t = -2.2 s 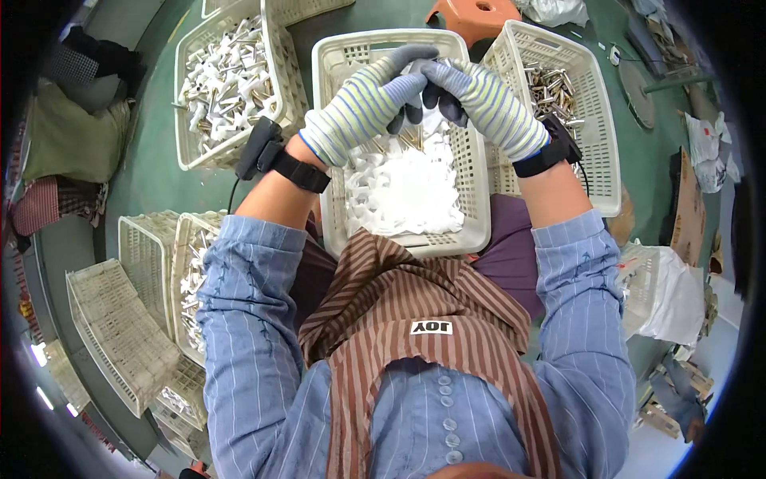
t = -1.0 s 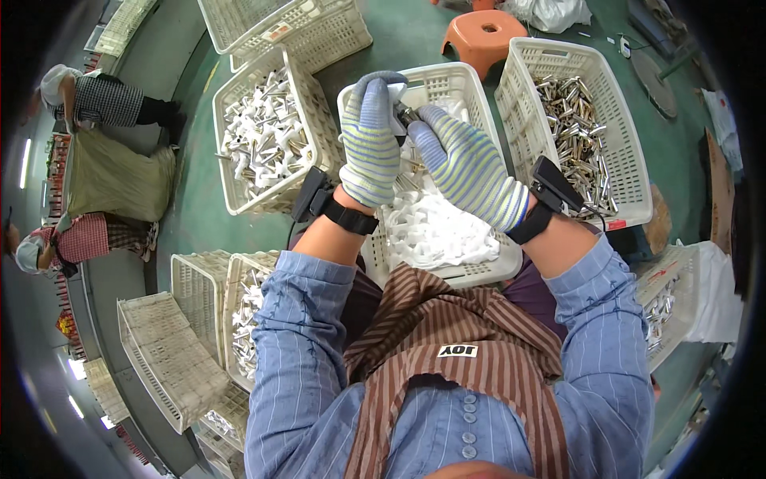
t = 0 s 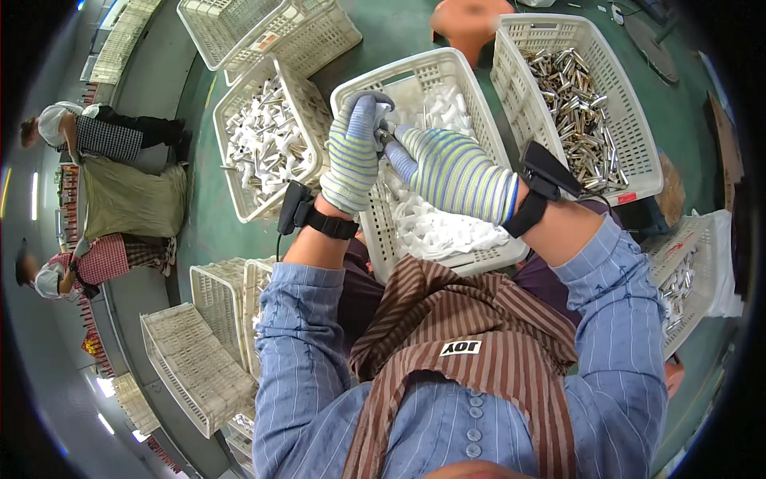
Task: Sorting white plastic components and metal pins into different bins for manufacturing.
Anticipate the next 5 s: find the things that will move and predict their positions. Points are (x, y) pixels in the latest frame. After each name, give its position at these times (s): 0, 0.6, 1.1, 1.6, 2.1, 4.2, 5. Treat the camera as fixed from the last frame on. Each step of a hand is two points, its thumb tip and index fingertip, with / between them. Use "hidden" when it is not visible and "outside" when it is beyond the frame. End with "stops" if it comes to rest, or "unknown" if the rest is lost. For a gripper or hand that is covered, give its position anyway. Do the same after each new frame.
white plastic component: (383, 116) (380, 113) (380, 128) (358, 119) (366, 121) (340, 122) hidden
metal pin: (387, 132) (386, 129) (383, 121) (380, 112) (376, 127) (368, 116) hidden
left hand: (369, 101)/(386, 102) (365, 103)/(380, 100) (374, 108)/(388, 113) (344, 94)/(370, 98) (347, 95)/(375, 94) (361, 120)/(363, 130) (275, 105)/(284, 103)
right hand: (395, 152)/(406, 147) (392, 143)/(394, 146) (395, 147)/(409, 144) (394, 123)/(384, 120) (390, 141)/(385, 129) (413, 120)/(413, 121) (423, 179)/(428, 166)

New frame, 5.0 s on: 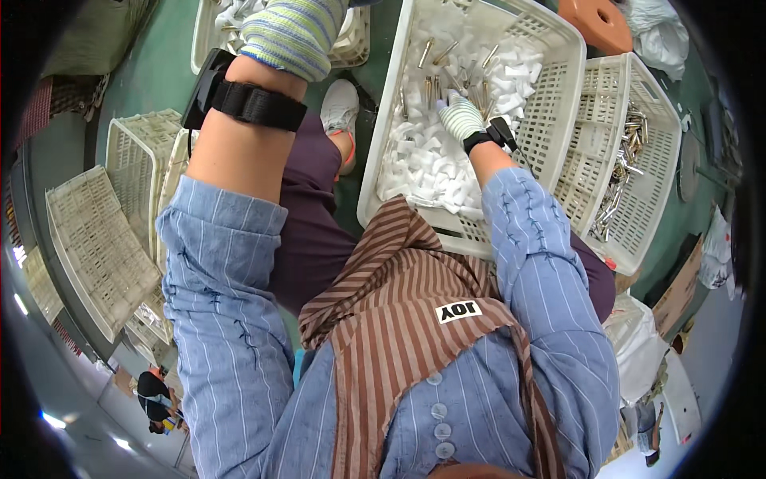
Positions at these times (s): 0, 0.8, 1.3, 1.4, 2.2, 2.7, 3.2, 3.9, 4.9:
white plastic component: hidden (502, 81) (580, 53) (573, 36) (560, 42) (568, 47) (540, 63) (514, 75) hidden
metal pin: hidden hidden (586, 82) (572, 97) (578, 76) (579, 81) (531, 86) (506, 99) hidden
left hand: outside (493, 14)/(486, 25) (583, 59)/(580, 51) (581, 50)/(579, 46) (571, 10)/(578, 32) (562, 8)/(568, 30) (545, 47)/(540, 50) (517, 52)/(518, 69) outside
right hand: (434, 105)/(444, 95) (503, 94)/(489, 79) (575, 73)/(552, 59) (587, 73)/(562, 61) (588, 105)/(582, 80) (577, 107)/(578, 87) (538, 111)/(537, 94) (519, 100)/(499, 119) (435, 124)/(431, 121)

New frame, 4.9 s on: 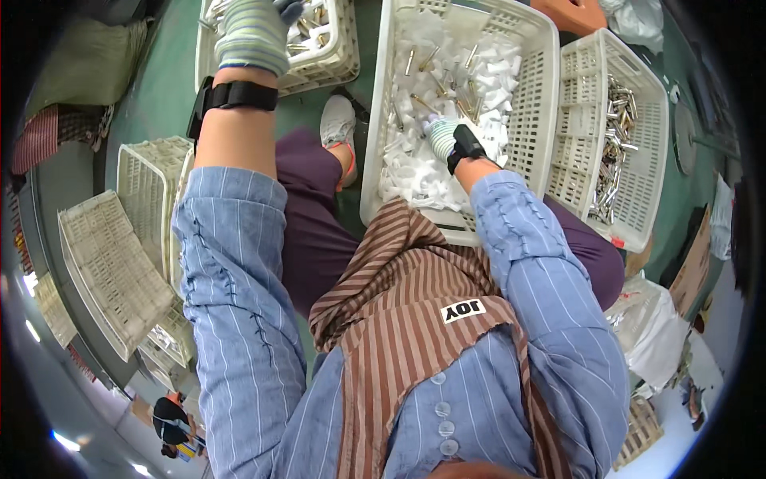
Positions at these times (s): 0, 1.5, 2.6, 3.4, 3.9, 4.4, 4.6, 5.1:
white plastic component: hidden (542, 15) (533, 57) hidden hidden hidden hidden hidden
metal pin: (423, 104) (556, 37) (534, 84) hidden hidden hidden hidden hidden
white plastic component: hidden hidden hidden hidden hidden (462, 146) (501, 95) (560, 37)
metal pin: (441, 125) (441, 125) (441, 125) (441, 125) (401, 168) (458, 147) (541, 90) (684, 88)
left hand: outside outside/(557, 11) (522, 35)/(522, 39) outside outside outside (505, 25)/(498, 32) (561, 26)/(563, 25)
right hand: (436, 127)/(431, 125) (566, 57)/(551, 43) (544, 61)/(522, 87) (436, 136)/(434, 126) (414, 168)/(418, 162) (455, 144)/(446, 131) (517, 88)/(502, 74) (600, 55)/(576, 33)

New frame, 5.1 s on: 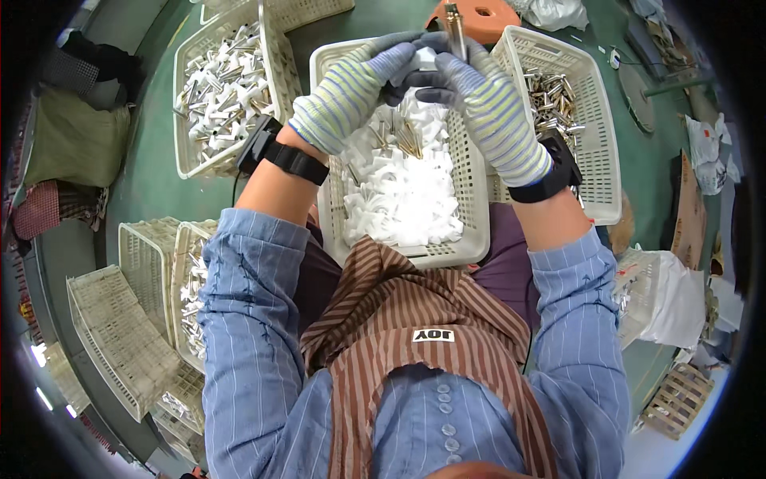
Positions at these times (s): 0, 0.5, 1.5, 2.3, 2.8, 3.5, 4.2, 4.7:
white plastic component: (420, 59) (409, 60) (401, 63) (300, 57) hidden hidden hidden hidden
metal pin: (456, 32) (451, 45) (469, 79) (335, 55) hidden hidden hidden hidden
left hand: (416, 50)/(429, 47) (406, 34)/(429, 31) (386, 53)/(403, 59) (301, 70)/(308, 62) (228, 51)/(241, 50) (238, 37)/(247, 44) (277, 14)/(294, 11) (278, 18)/(287, 21)
right hand: (449, 55)/(428, 48) (434, 73)/(426, 56) (423, 103)/(418, 89) (433, 74)/(420, 90) (359, 176)/(361, 175) (408, 218)/(405, 211) (391, 185)/(393, 181) (398, 220)/(394, 215)

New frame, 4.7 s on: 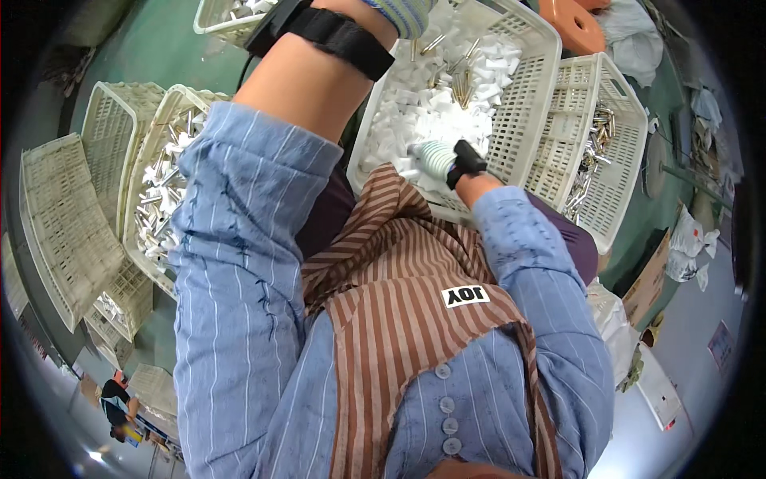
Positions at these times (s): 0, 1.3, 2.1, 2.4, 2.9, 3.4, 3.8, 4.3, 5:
white plastic component: hidden (561, 53) (558, 32) (562, 71) (573, 32) (573, 37) (583, 34) (546, 51) (511, 22)
metal pin: hidden hidden hidden (631, 106) (626, 77) (626, 82) (626, 81) (586, 82) (556, 58)
left hand: outside (557, 31)/(538, 30) (554, 13)/(548, 26) (561, 52)/(557, 74) (564, 11)/(560, 25) (566, 3)/(571, 36) (579, 4)/(581, 40) (553, 27)/(542, 49) (520, 23)/(503, 36)
right hand: (416, 160)/(412, 153) (554, 68)/(537, 53) (575, 55)/(570, 43) (609, 69)/(599, 59) (567, 68)/(567, 57) (569, 72)/(565, 65) (562, 69)/(562, 59) (549, 71)/(529, 68) (558, 64)/(536, 69)

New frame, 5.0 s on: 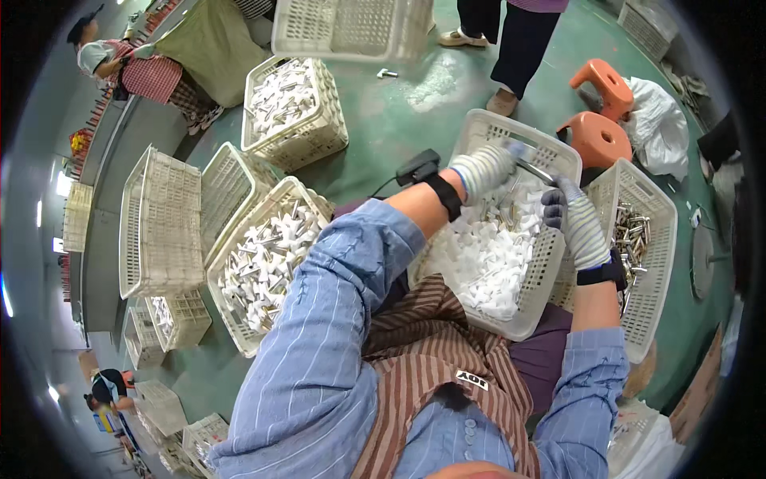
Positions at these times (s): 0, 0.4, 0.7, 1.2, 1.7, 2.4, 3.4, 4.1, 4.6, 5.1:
white plastic component: (517, 152) (416, 81) (403, 108) (383, 148) stops
metal pin: (537, 172) (416, 61) (400, 94) (376, 144) stops
white plastic component: hidden hidden hidden hidden hidden (507, 252) (519, 177) (526, 169) (539, 174) (517, 186)
metal pin: hidden hidden hidden hidden (491, 236) (510, 226) (540, 190) (534, 184) (529, 195) (525, 202)
metal pin: hidden hidden hidden hidden hidden hidden (553, 206) (550, 204) (561, 199) (548, 182)
left hand: (528, 151)/(520, 165) (425, 76)/(436, 93) (541, 164)/(541, 176) (508, 107)/(517, 121) (491, 110)/(501, 124) (512, 147)/(512, 162) (524, 157)/(533, 171) (523, 142)/(536, 166) (533, 156)/(540, 177) (520, 174)/(518, 181)
right hand: (559, 178)/(546, 187) (554, 184)/(542, 187) (519, 225)/(513, 230) (519, 229)/(517, 226) (487, 244)/(493, 239) (507, 240)/(502, 235) (542, 206)/(533, 203) (539, 200)/(542, 186) (544, 197)/(541, 192) (534, 185)/(528, 193)

